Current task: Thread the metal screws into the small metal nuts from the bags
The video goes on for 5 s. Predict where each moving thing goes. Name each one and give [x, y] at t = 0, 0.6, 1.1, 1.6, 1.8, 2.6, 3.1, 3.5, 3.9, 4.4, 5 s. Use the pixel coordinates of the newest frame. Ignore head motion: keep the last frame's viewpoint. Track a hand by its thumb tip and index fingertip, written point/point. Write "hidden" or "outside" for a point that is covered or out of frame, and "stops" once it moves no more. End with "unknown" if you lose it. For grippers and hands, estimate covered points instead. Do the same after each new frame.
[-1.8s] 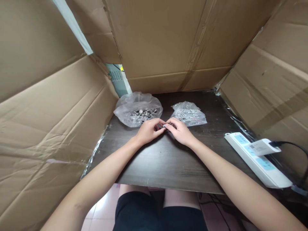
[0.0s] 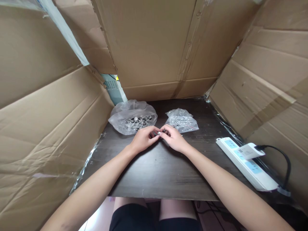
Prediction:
left hand: [159, 136]/[160, 133] [159, 135]/[160, 132] [159, 135]/[160, 132] [159, 136]/[160, 133] [160, 135]/[160, 133] [160, 136]/[160, 133] [160, 136]/[160, 133] [158, 134]/[159, 130] [159, 136]/[155, 139] [161, 137]/[154, 137] [160, 132]/[161, 130]

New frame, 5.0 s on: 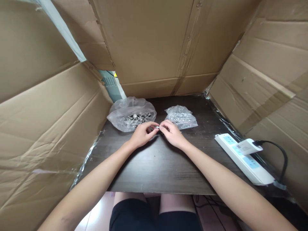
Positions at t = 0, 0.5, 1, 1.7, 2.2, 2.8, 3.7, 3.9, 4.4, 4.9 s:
left hand: [159, 130]/[159, 127] [160, 132]/[160, 128] [159, 132]/[160, 128] [159, 132]/[160, 128] [158, 132]/[160, 127] [158, 132]/[160, 129] [158, 132]/[158, 130] [158, 133]/[159, 130] [156, 132]/[157, 129] [136, 118]/[135, 118]
right hand: [159, 127]/[159, 131] [160, 126]/[160, 132] [159, 127]/[160, 133] [159, 128]/[161, 134] [158, 128]/[160, 133] [158, 128]/[160, 135] [158, 130]/[159, 133] [158, 130]/[158, 134] [158, 130]/[157, 132] [177, 123]/[177, 128]

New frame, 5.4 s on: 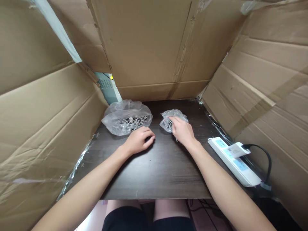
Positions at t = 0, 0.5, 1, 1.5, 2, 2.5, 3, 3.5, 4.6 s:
left hand: [154, 136]/[155, 137] [152, 134]/[154, 132] [151, 134]/[153, 131] [152, 132]/[153, 130] [158, 133]/[157, 129] [157, 136]/[158, 137] [157, 135]/[158, 134] [156, 136]/[157, 133] [157, 135]/[155, 133]
right hand: [174, 124]/[167, 117] [173, 125]/[172, 123] [175, 126]/[174, 126] [172, 122]/[170, 123] [161, 129]/[157, 129] [156, 135]/[150, 135] [167, 127]/[163, 131] [178, 124]/[177, 122] [161, 128]/[159, 130]

